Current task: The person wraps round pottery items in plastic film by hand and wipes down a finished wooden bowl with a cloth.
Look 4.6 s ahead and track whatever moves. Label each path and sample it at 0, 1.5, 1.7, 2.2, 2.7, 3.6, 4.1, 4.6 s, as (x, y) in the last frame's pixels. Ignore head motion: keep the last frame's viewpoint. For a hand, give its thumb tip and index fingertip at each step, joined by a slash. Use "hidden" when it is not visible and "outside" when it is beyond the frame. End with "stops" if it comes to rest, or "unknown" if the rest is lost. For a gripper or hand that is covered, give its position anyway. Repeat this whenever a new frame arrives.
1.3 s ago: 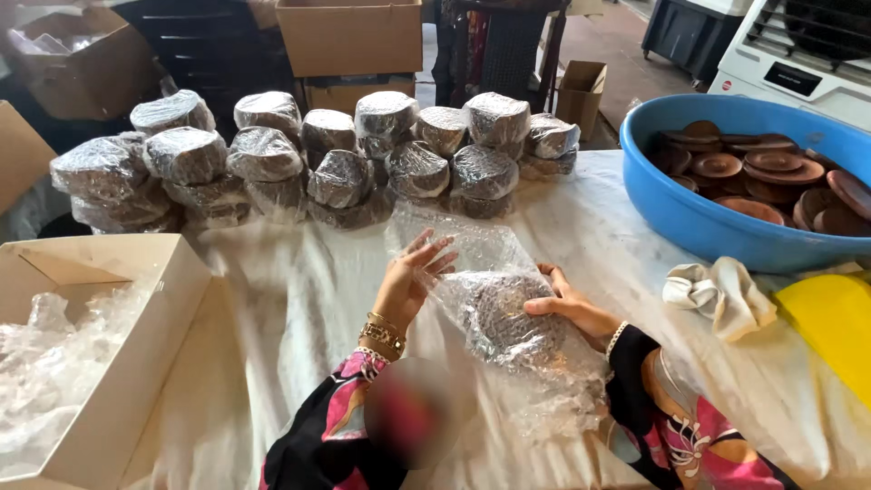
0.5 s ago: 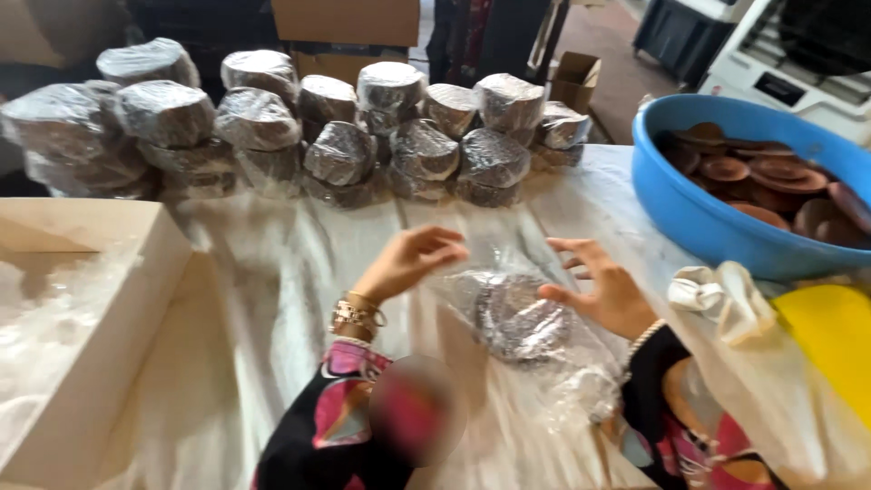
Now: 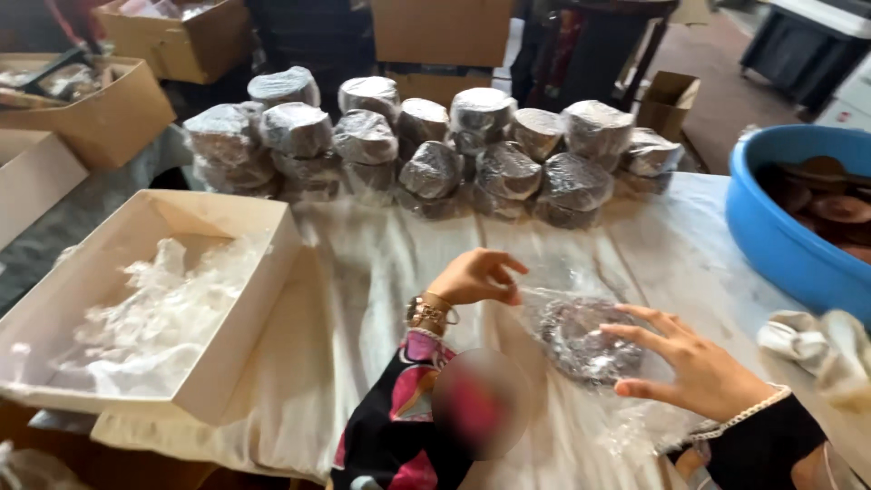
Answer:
round pottery item in loose bubble wrap: (588, 340) (602, 318) (591, 314) (596, 317) (613, 323) (621, 312) (617, 324) (619, 327)
left hand: (519, 295)/(525, 269) (622, 410)/(655, 318) (618, 397)/(652, 325) (624, 380)/(668, 344) (640, 393)/(671, 349) (667, 353)/(632, 275) (648, 304)/(623, 264) (639, 300)/(595, 235)
right hand: (616, 385)/(599, 322) (703, 417)/(715, 365) (723, 432)/(717, 408) (784, 422)/(770, 398) (763, 344)/(796, 299) (645, 279)/(661, 241) (685, 258)/(685, 234) (653, 282)/(638, 276)

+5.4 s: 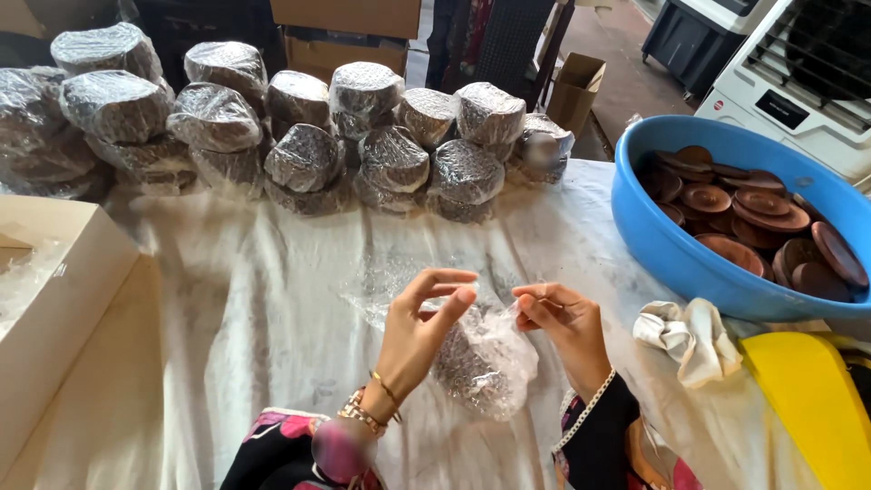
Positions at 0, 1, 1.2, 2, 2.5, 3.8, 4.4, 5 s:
round pottery item in loose bubble wrap: (479, 357) (480, 362) (484, 361) (482, 356) (468, 366) (450, 363) stops
small scrap of clear plastic: hidden hidden hidden (517, 336) (572, 282) (491, 324) (190, 215) hidden
left hand: (470, 292)/(470, 279) (489, 327)/(483, 333) (496, 323)/(490, 342) (506, 351)/(497, 354) (489, 337)/(486, 339) (483, 326)/(479, 314) (166, 214)/(151, 199) outside
right hand: (526, 299)/(515, 292) (525, 318)/(517, 313) (539, 318)/(522, 318) (531, 333)/(550, 298) (588, 280)/(613, 262) (512, 320)/(519, 309) (550, 287)/(537, 292) (532, 296)/(523, 300)

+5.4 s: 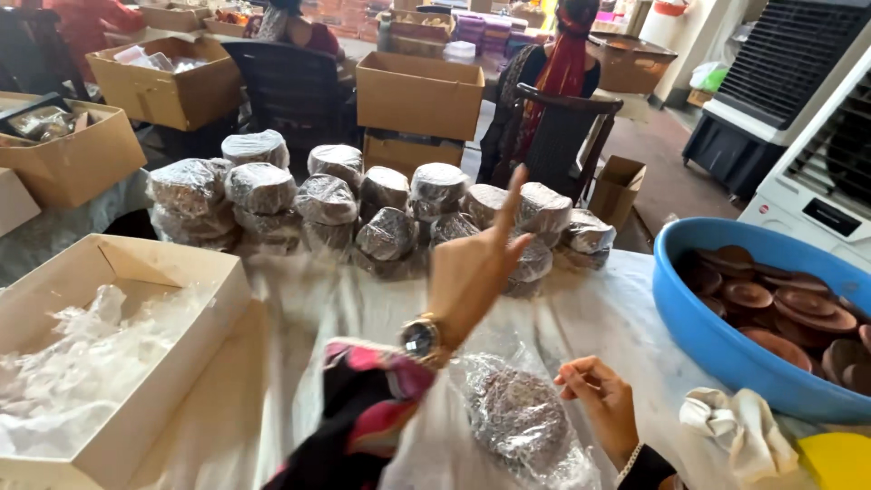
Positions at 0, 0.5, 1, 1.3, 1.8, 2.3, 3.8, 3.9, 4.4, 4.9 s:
round pottery item in loose bubble wrap: (517, 415) (517, 415) (517, 415) (517, 415) (530, 405) (522, 416) (526, 414) (529, 411) (527, 409) (535, 411)
left hand: (530, 240)/(510, 174) (559, 199)/(486, 163) (546, 373)/(538, 327) (529, 477)/(546, 464) (580, 445)/(571, 412) (524, 395)/(513, 344) (544, 400)/(535, 384) (548, 402)/(533, 387) (535, 396)/(534, 383) (530, 384)/(495, 337)
right hand: (568, 371)/(563, 374) (569, 365)/(565, 369) (573, 366)/(567, 371) (566, 368)/(561, 373) (591, 361)/(564, 382) (550, 397)/(553, 391) (550, 388)/(545, 354) (548, 394)/(538, 374) (540, 389)/(543, 361) (542, 407)/(536, 389)

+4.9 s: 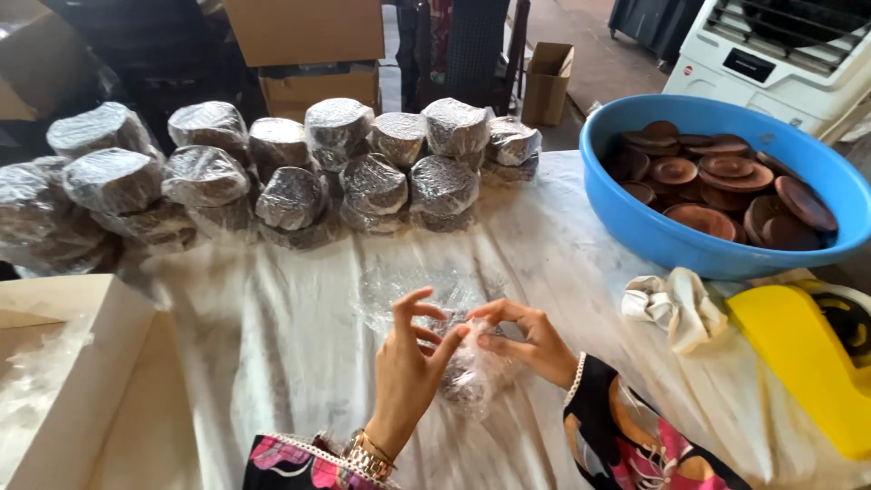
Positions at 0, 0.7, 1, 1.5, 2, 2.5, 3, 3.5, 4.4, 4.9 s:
round pottery item in loose bubble wrap: (470, 357) (457, 361) (460, 362) (449, 360) (450, 366) (455, 364) (457, 358) (455, 361) (441, 360) (441, 356)
left hand: (463, 328)/(420, 287) (468, 341)/(447, 306) (466, 333)/(447, 302) (419, 306)/(396, 286) (477, 345)/(468, 313) (460, 341)/(449, 303) (472, 347)/(452, 344) (474, 339)/(451, 312) (459, 334)/(440, 318) (461, 332)/(427, 324)
right hand: (484, 343)/(477, 325) (487, 338)/(481, 318) (489, 331)/(483, 305) (482, 345)/(484, 335) (482, 343)/(481, 307) (482, 335)/(488, 307) (486, 328)/(496, 310) (478, 339)/(477, 325) (475, 339)/(483, 326) (471, 344)/(471, 339)

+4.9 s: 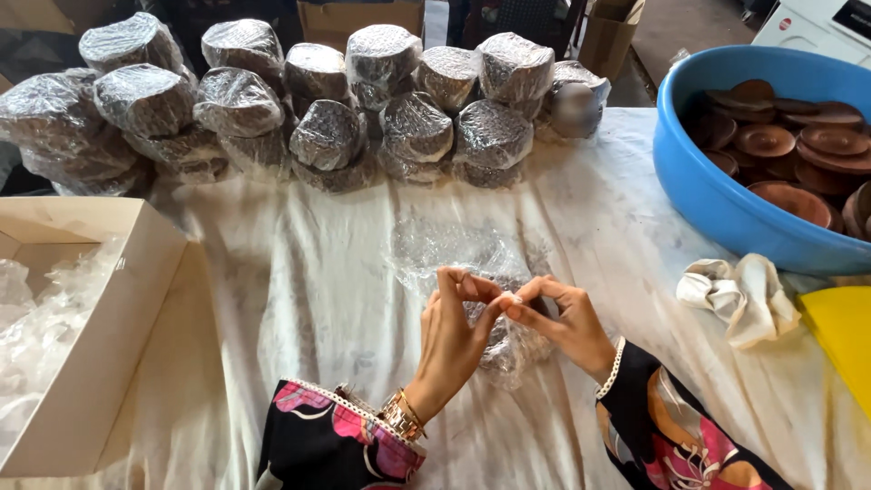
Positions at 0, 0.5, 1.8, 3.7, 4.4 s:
left hand: (507, 299)/(472, 286) (506, 300)/(484, 283) (512, 319)/(501, 308) (496, 321)/(487, 318) (487, 313)/(491, 304)
right hand: (513, 311)/(513, 306) (515, 318)/(517, 315) (537, 330)/(529, 312) outside outside

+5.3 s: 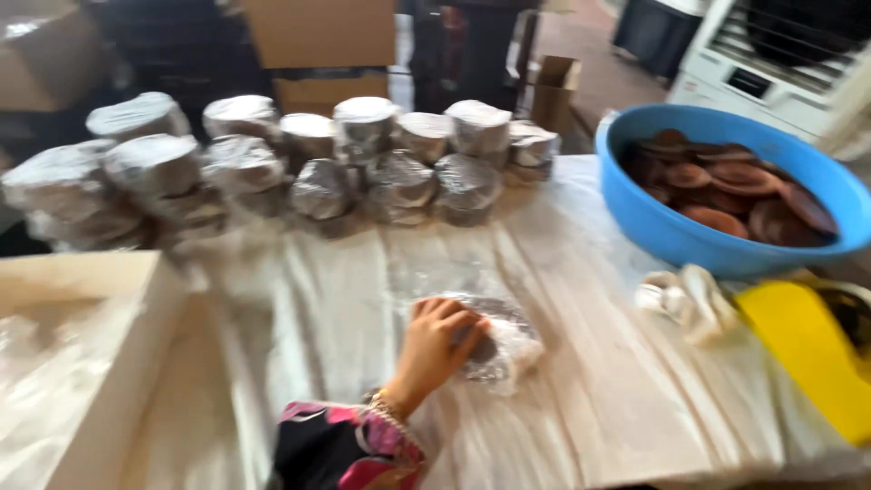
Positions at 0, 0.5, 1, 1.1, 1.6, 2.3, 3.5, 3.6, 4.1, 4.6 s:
short strip of clear tape: hidden hidden outside outside outside (593, 276) (478, 306) (479, 306) (485, 306) (485, 299)
left hand: (485, 325)/(481, 322) (489, 329)/(484, 328) (481, 327)/(482, 321) (478, 325)/(483, 317) (482, 323)/(486, 315) (483, 317)/(482, 312) (472, 303)/(443, 278) (473, 304)/(444, 279) (517, 360)/(500, 332) (526, 370)/(493, 339)

